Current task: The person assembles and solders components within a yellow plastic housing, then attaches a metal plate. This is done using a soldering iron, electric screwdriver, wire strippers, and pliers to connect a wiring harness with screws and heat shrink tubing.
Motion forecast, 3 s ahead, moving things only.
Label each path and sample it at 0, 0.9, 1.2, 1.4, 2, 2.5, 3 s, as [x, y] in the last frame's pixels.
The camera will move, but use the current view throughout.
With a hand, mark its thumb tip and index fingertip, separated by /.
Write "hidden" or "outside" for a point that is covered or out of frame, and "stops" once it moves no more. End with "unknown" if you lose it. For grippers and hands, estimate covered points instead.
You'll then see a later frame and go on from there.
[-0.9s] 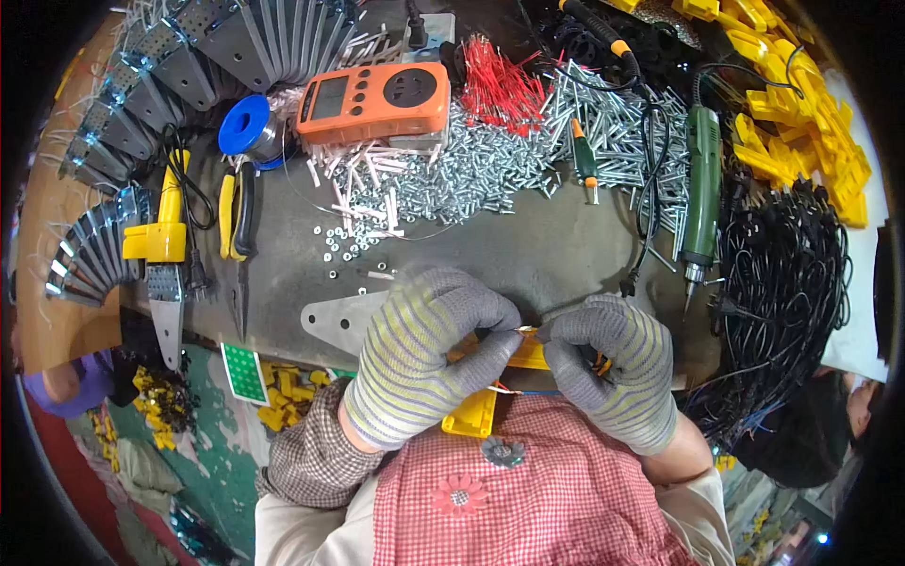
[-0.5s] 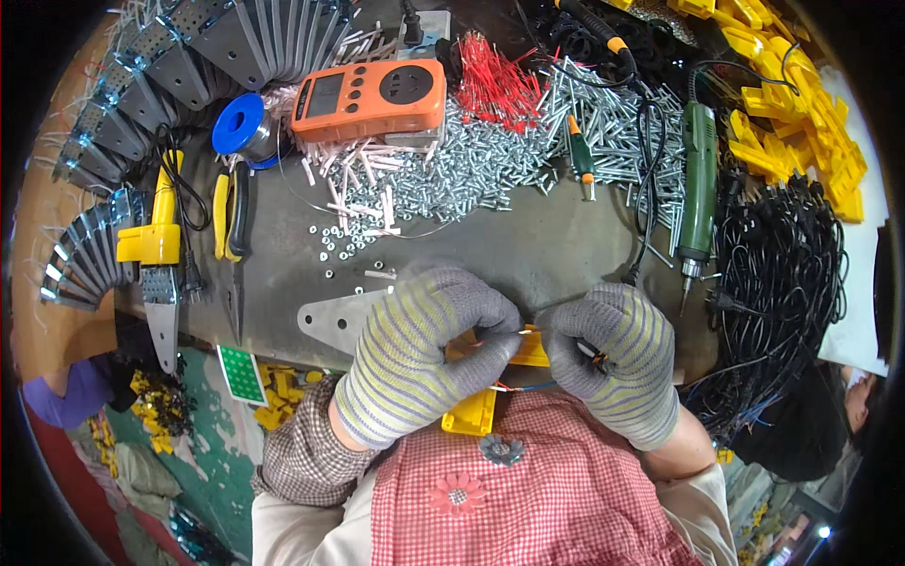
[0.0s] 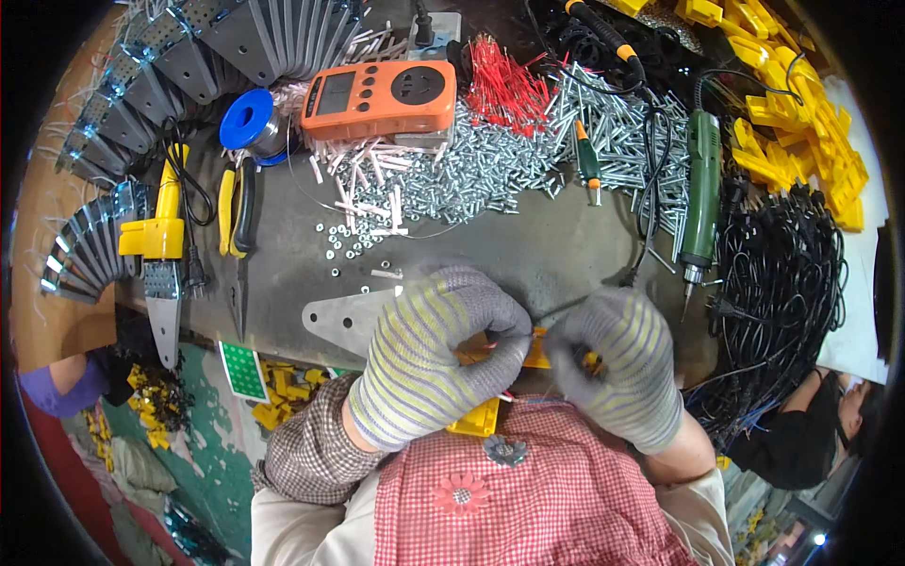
black and orange soldering iron: [625, 52] [625, 52] [625, 52] [625, 52] [708, 202] [640, 244] [639, 248]
thin silver solder wire: [311, 198] [311, 198] [296, 192] [281, 253] [321, 252] [325, 260] [327, 266]
thin wire leads with white sleeves: [534, 334] [514, 337] [553, 362] stops
left hand: [513, 347]/[514, 333] [491, 318]/[486, 286] [428, 267]/[431, 248] [452, 346]/[460, 331] [472, 342]/[491, 326] [479, 350]/[497, 327] [487, 364]/[508, 326]
right hand: [552, 347]/[569, 335] [545, 362]/[543, 348] [656, 178]/[662, 154] [639, 60]/[621, 19] [743, 155]/[733, 148] [686, 176]/[665, 173] [684, 180]/[662, 175]

